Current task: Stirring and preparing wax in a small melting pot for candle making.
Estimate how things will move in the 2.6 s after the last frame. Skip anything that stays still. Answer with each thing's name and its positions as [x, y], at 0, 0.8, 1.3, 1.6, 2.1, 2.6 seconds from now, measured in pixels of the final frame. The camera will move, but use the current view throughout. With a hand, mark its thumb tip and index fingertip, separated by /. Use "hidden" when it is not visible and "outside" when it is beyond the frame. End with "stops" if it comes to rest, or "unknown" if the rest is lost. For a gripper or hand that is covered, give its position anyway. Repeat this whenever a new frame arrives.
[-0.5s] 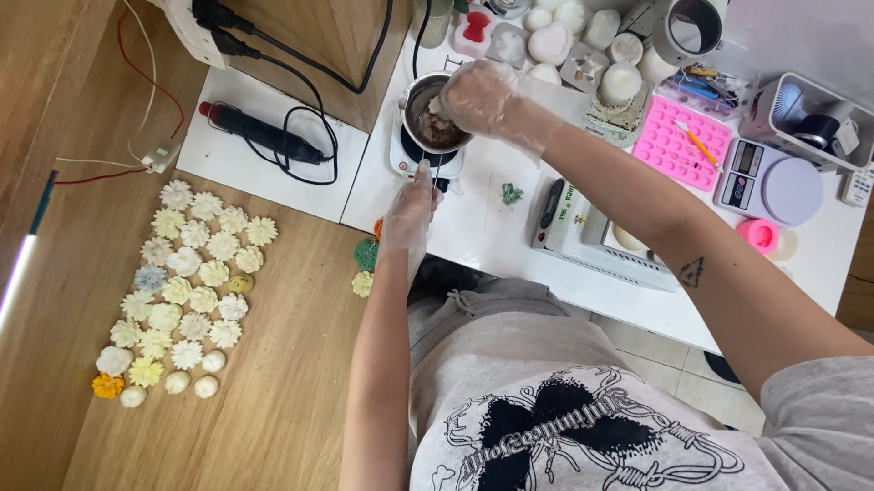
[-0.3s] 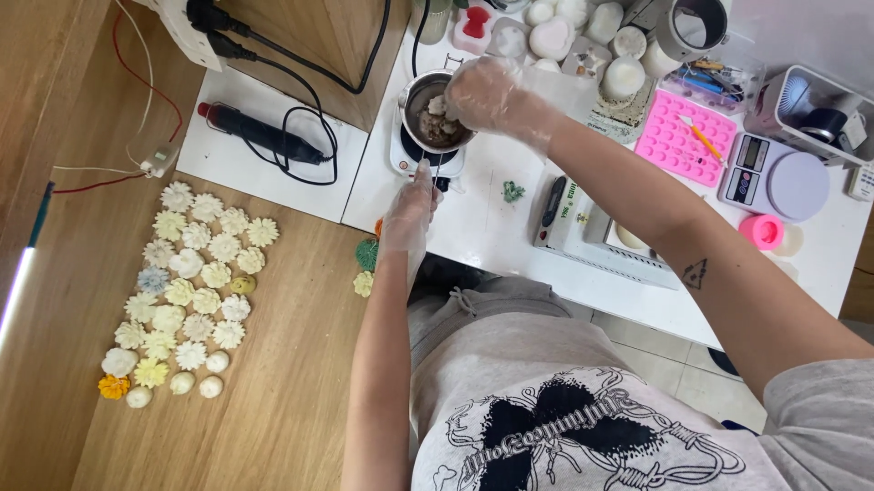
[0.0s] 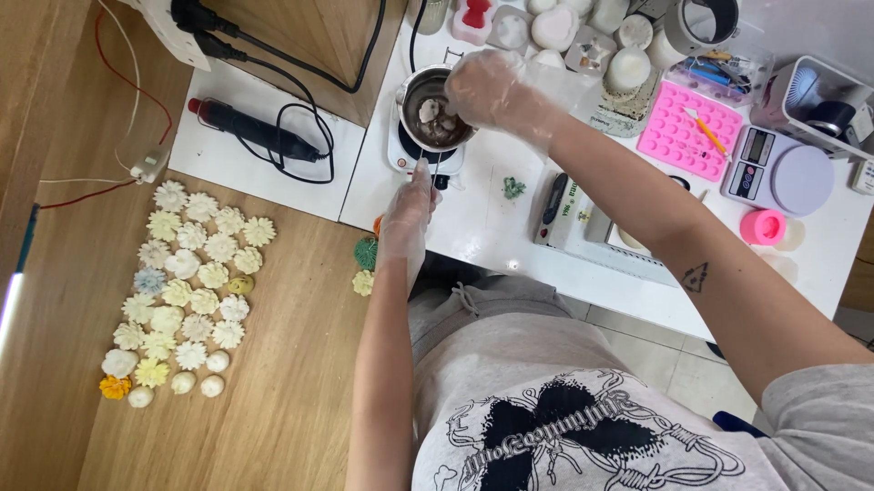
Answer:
small stirring spoon: [447, 109] [444, 97] [434, 106] [446, 114] [434, 84] [428, 94]
left hand: [424, 160]/[432, 204] [427, 159]/[434, 208] [423, 158]/[435, 203] [427, 165]/[441, 212] [406, 159]/[422, 204] [403, 158]/[418, 204]
right hand: [456, 104]/[469, 101] [448, 100]/[450, 80] [441, 99]/[444, 97] [452, 102]/[452, 107] [439, 85]/[441, 89] [437, 84]/[434, 89]

